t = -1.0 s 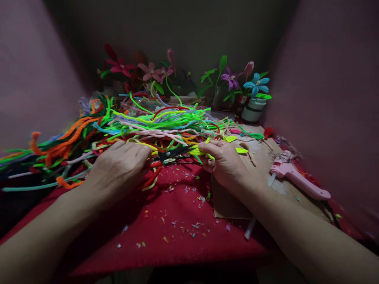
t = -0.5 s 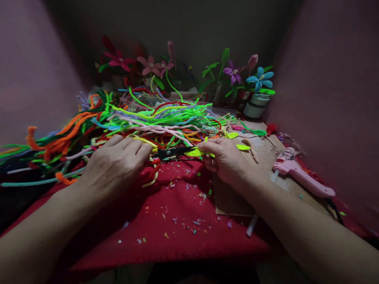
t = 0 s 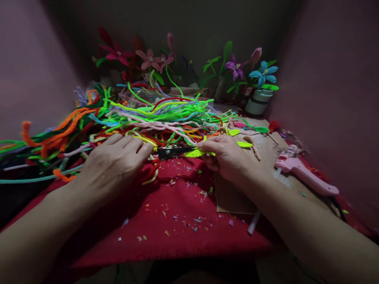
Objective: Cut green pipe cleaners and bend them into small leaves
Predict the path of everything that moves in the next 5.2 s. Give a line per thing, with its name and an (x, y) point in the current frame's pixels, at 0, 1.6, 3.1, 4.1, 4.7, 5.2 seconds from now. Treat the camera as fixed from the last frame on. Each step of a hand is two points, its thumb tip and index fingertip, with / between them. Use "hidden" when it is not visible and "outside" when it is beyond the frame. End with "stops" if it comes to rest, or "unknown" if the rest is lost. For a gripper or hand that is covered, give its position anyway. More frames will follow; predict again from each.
scissors with red and yellow handles: (162, 153) (175, 168) (183, 169) stops
lime green pipe cleaner leaf: (194, 153) (196, 132) (187, 153) (191, 142) (192, 144) (196, 141)
left hand: (146, 158)/(141, 161) (163, 164)/(162, 164) (190, 147)/(188, 151) (191, 152)/(186, 156) (187, 154)/(185, 159) (194, 155)/(191, 156)
right hand: (198, 147)/(211, 153) (203, 132)/(200, 131) (187, 163)/(194, 170) (190, 149)/(198, 156) (192, 154)/(196, 161) (190, 150)/(193, 151)

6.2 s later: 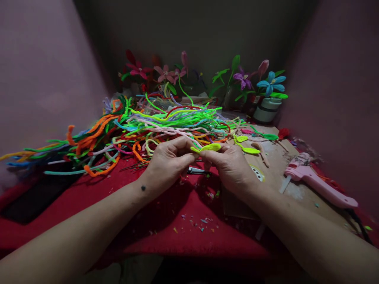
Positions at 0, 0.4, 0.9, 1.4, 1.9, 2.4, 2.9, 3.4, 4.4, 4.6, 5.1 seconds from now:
lime green pipe cleaner leaf: (208, 148) (209, 148) (203, 153) (211, 150) (203, 153) (202, 156) (205, 152) (204, 148) (198, 151) (194, 147) (196, 151)
left hand: (199, 155)/(198, 158) (196, 157)/(199, 161) (195, 162)/(189, 164) (201, 166)/(197, 170) (193, 153)/(192, 168) (189, 158)/(188, 184) (191, 164)/(183, 172) (196, 163)/(189, 175) (199, 153)/(196, 159) (196, 150)/(193, 155) (199, 156)/(195, 165)
right hand: (201, 154)/(205, 161) (203, 156)/(209, 161) (200, 157)/(200, 164) (204, 161)/(213, 166) (195, 161)/(195, 162) (196, 164)/(193, 166) (197, 162)/(204, 168) (197, 160)/(194, 159) (194, 167)/(199, 168) (192, 168)/(194, 165) (195, 168)/(200, 167)

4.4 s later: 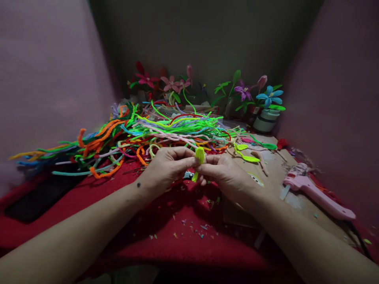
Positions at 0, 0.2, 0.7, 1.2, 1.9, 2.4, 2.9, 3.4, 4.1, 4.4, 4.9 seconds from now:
lime green pipe cleaner leaf: (200, 158) (196, 154) (198, 157) (201, 161) (205, 156) (235, 136) (242, 147) stops
left hand: (202, 159)/(198, 165) (199, 156)/(195, 161) (201, 162)/(197, 170) (206, 172)/(198, 177) (205, 173)/(198, 175) (228, 139)/(228, 143) (243, 136)/(241, 140) (173, 134)/(172, 139) (154, 145)/(154, 148) (151, 147)/(156, 149) (147, 143)/(152, 145)
right hand: (196, 173)/(201, 174) (194, 173)/(196, 170) (197, 174)/(201, 173) (204, 156)/(204, 162) (209, 150)/(212, 157) (187, 197)/(188, 203) (186, 205)/(193, 206) (226, 137)/(222, 151) (215, 149)/(214, 160) (212, 153)/(214, 162) (188, 191)/(188, 194)

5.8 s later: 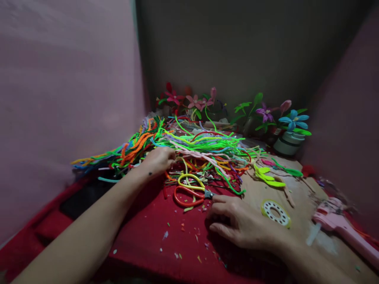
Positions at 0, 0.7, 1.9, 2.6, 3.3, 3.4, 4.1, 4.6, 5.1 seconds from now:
long lime green pipe cleaner: hidden hidden (257, 168) (246, 164) (246, 166) (246, 165) (261, 164) (256, 164) (243, 172)
left hand: (173, 161)/(173, 164) (194, 143)/(194, 143) (229, 173)/(225, 179) (227, 177)/(227, 182) (230, 178)/(230, 179) (230, 177)/(230, 179) (220, 178)/(215, 185) (218, 180)/(205, 189) (194, 187)/(194, 189)
right hand: (214, 226)/(208, 227) (221, 210)/(215, 212) (253, 159)/(239, 169) (241, 169)/(241, 173) (243, 169)/(245, 171) (244, 168)/(243, 170) (243, 169)/(242, 172) (257, 156)/(260, 164) (246, 169)/(245, 173)

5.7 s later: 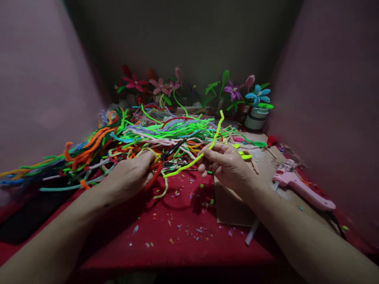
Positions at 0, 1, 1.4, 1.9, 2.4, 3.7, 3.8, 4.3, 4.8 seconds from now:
scissors with red and yellow handles: (164, 157) (177, 165) (177, 166) (177, 168) (162, 154) (167, 148) (167, 148) (164, 148) (177, 160)
long lime green pipe cleaner: (204, 154) (214, 145) (214, 146) (214, 147) (211, 149) (206, 148) (206, 148) (207, 147) (209, 146)
left hand: (153, 168)/(152, 168) (160, 179)/(161, 182) (160, 178)/(160, 183) (159, 180)/(160, 187) (168, 170)/(164, 171) unknown
right hand: (204, 151)/(204, 154) (208, 145)/(206, 151) (206, 147)/(205, 154) (204, 147)/(205, 155) (202, 150)/(202, 157) (206, 146)/(208, 148) (205, 148)/(207, 147) (207, 146)/(207, 148) (209, 144)/(209, 149)

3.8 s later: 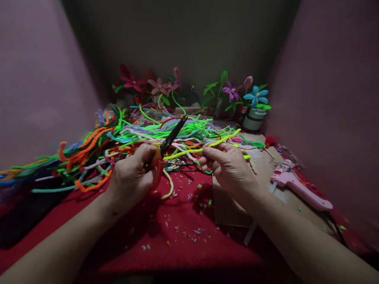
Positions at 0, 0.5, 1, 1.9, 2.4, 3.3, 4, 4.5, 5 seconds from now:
scissors with red and yellow handles: (163, 148) (160, 147) (174, 161) (176, 165) (176, 166) (176, 167) (176, 165) (168, 160) (175, 182)
long lime green pipe cleaner: (204, 148) (205, 147) (207, 146) (207, 147) (206, 147) (205, 148) (204, 149) (214, 144) (205, 149)
left hand: (160, 162)/(158, 159) (149, 161)/(153, 155) (153, 170)/(154, 170) (154, 176)/(158, 178) (156, 177)/(158, 179) (157, 178)/(161, 180) (155, 175)/(160, 178) (155, 172)/(153, 177) (164, 184)/(167, 181)
right hand: (203, 148)/(205, 148) (205, 146)/(205, 148) (207, 144)/(207, 149) (206, 146)/(205, 151) (205, 147)/(205, 151) (203, 148)/(204, 153) (201, 151)/(202, 154) (214, 145)/(215, 147) (209, 149)/(210, 151)

